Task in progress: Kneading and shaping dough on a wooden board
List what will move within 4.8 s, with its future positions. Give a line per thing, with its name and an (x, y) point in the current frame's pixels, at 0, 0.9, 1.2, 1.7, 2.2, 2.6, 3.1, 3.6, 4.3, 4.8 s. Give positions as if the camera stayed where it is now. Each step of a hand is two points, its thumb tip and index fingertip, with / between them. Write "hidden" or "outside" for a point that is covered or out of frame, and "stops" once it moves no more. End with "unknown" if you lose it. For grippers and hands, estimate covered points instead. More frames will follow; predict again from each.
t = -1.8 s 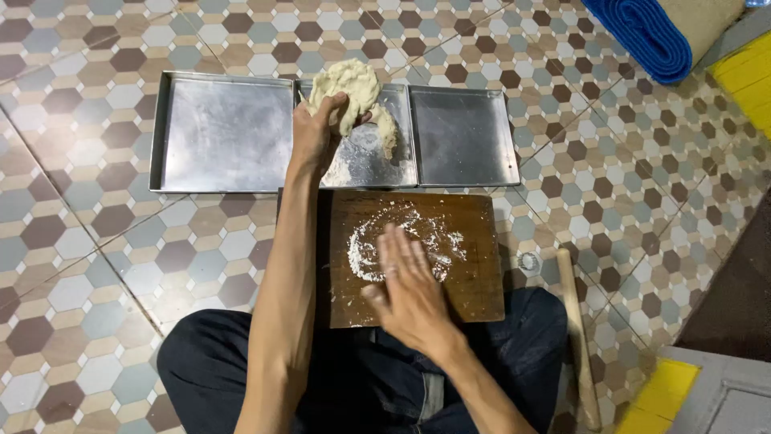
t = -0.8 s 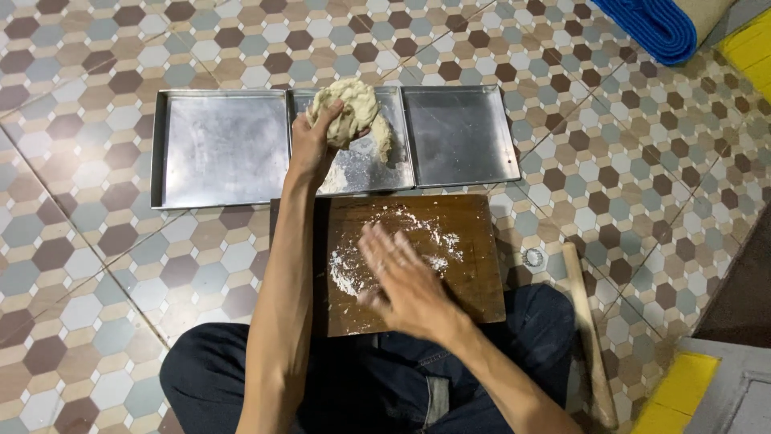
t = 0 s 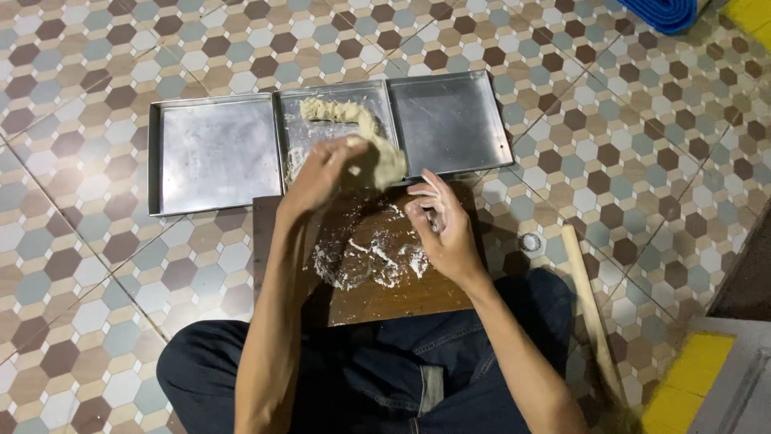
pale round lump of dough: (371, 162) (376, 250) (401, 243) (377, 252) (387, 257) (384, 262) (342, 235) (342, 235) (342, 235) (349, 244)
left hand: (357, 141)/(372, 152) (360, 189)/(353, 187) (422, 227)/(412, 187) (335, 188)/(363, 165) (382, 211)/(382, 181) (384, 244)/(377, 226) (203, 167)/(227, 162) (234, 174)/(253, 164) (251, 174)/(265, 169) (257, 172)/(266, 169)
right hand: (410, 210)/(423, 173) (409, 242)/(416, 223) (427, 198)/(425, 184) (391, 244)/(391, 204) (435, 207)/(389, 204) (389, 192)/(384, 171) (322, 178)/(307, 162) (307, 183)/(296, 178) (315, 147)/(309, 143) (358, 249)/(346, 246)

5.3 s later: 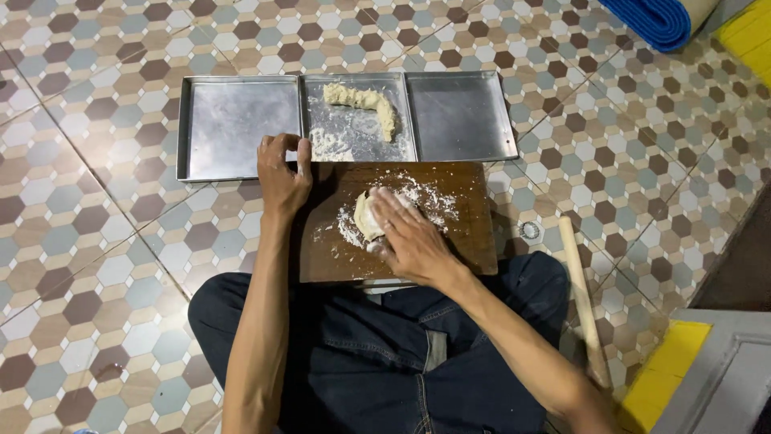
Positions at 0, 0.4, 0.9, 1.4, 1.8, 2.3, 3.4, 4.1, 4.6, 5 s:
pale round lump of dough: (377, 215) (381, 217) (387, 216) (391, 217) (395, 216) (400, 210) (391, 209) (403, 218) (411, 220) (406, 215)
left hand: (307, 139)/(304, 148) (338, 163)/(335, 165) (398, 266)/(379, 220) (402, 267)/(382, 220) (397, 258)/(379, 215) (383, 235)/(385, 184) (388, 213)/(383, 198) (392, 206)/(390, 204) (386, 205)/(388, 200) (391, 196)/(387, 194)
right hand: (370, 243)/(370, 202) (397, 242)/(394, 208) (411, 238)/(400, 210) (406, 254)/(398, 214) (409, 253)/(400, 222) (400, 226)/(401, 194) (402, 214)/(396, 194) (401, 199)/(400, 198) (405, 200)/(406, 202) (405, 205)/(394, 199)

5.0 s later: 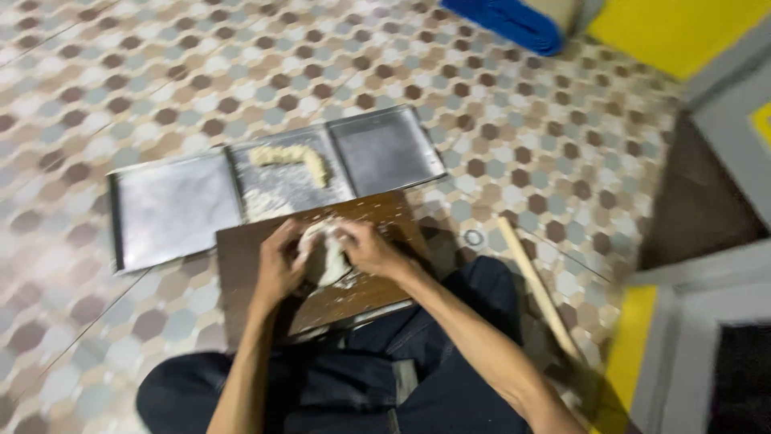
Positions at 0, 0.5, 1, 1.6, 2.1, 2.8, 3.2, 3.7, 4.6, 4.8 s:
left hand: (317, 236)/(315, 234) (311, 232)/(321, 233) (321, 241)/(317, 241) (320, 242)/(320, 240) (322, 241)/(318, 245) (320, 244)/(329, 225) (321, 244)/(320, 246) (295, 234)/(309, 252) (328, 249)/(323, 251) (333, 258)/(326, 245)
right hand: (337, 241)/(326, 237) (329, 226)/(327, 222) (319, 233)/(322, 204) (335, 238)/(338, 249) (336, 248)/(336, 248) (340, 243)/(339, 236) (344, 242)/(338, 241) (332, 257)/(331, 247) (334, 252)/(339, 238) (347, 244)/(346, 235)

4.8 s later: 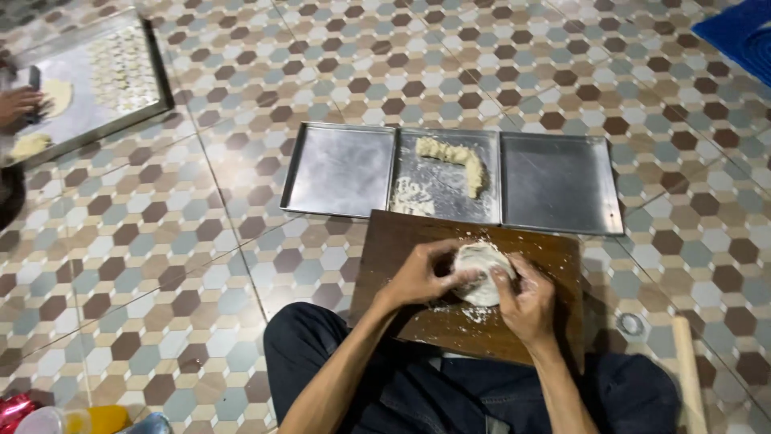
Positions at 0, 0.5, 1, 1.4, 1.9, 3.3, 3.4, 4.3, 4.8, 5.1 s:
pale round lump of dough: (482, 272) (474, 280) (481, 264) (476, 264) (478, 264) (462, 295) (464, 298) (458, 284) (474, 294) (472, 292)
left hand: (474, 280)/(470, 264) (462, 277)/(463, 272) (465, 268)/(453, 266) (463, 274)/(468, 238) (468, 276)/(468, 224) (458, 281)/(451, 284) (460, 284)/(454, 288) (442, 289)/(443, 260) (472, 287)/(469, 280) (475, 286)/(480, 257)
right hand: (489, 270)/(490, 259) (487, 277)/(487, 264) (507, 272)/(506, 243) (490, 272)/(492, 257) (511, 269)/(498, 275) (474, 293)/(481, 279) (475, 292)/(480, 284) (487, 294)/(492, 263) (490, 285)/(486, 289) (485, 289)/(491, 262)

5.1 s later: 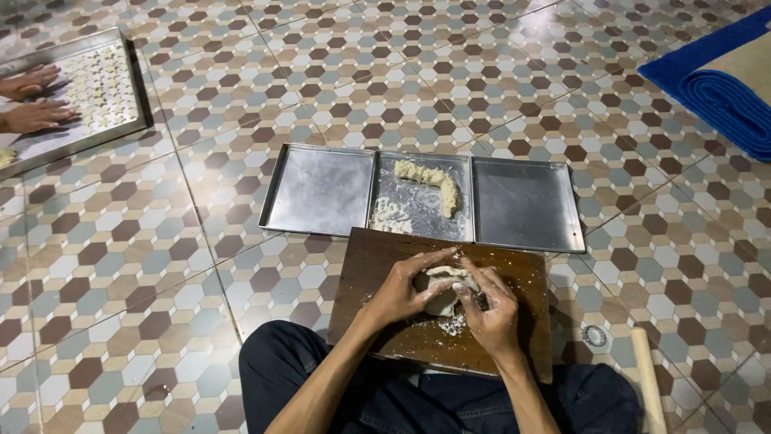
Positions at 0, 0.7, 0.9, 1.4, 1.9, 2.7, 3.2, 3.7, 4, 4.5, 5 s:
pale round lump of dough: (447, 289) (444, 285) (440, 288) (446, 287) (444, 285) (457, 280) (444, 274) (447, 285) (449, 275) (444, 295) (452, 291)
left hand: (450, 284)/(454, 258) (442, 265)/(452, 260) (438, 270)/(442, 270) (447, 272)/(450, 262) (438, 258)/(447, 258) (451, 285)/(449, 265) unknown
right hand: (458, 287)/(464, 262) (458, 281)/(468, 252) (454, 278)/(452, 275) (451, 280)/(457, 255) (464, 280)/(459, 258) (468, 287)/(465, 281) (468, 291)/(468, 283) (466, 304)/(469, 265) (467, 287)/(471, 276) (457, 290)/(458, 291) (467, 288)/(463, 260)

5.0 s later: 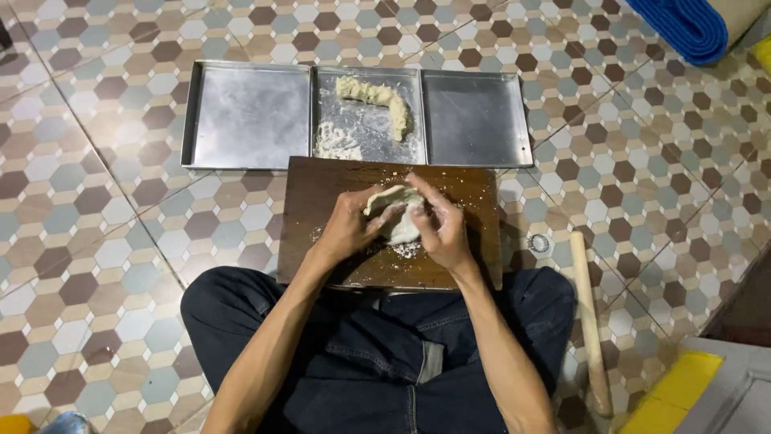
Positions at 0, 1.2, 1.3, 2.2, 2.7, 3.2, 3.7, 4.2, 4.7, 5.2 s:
pale round lump of dough: (396, 212) (394, 205) (395, 204) (390, 218) (386, 209) (388, 213) (378, 219) (376, 212) (380, 210) (384, 225)
left hand: (398, 211)/(395, 209) (390, 200)/(397, 181) (390, 200)/(396, 188) (391, 203)/(383, 206) (390, 220)/(382, 183) (388, 220)/(377, 225) (386, 218)/(371, 233) (386, 232)/(379, 212) (386, 219)/(372, 221) (373, 231)/(373, 216)
right hand: (410, 207)/(406, 180) (399, 195)/(403, 167) (396, 194)/(392, 180) (396, 187)/(395, 198) (396, 217)/(398, 222) (405, 211)/(409, 229) (393, 207)/(395, 207) (398, 213)/(398, 211) (404, 217)/(414, 179) (398, 222)/(397, 228)

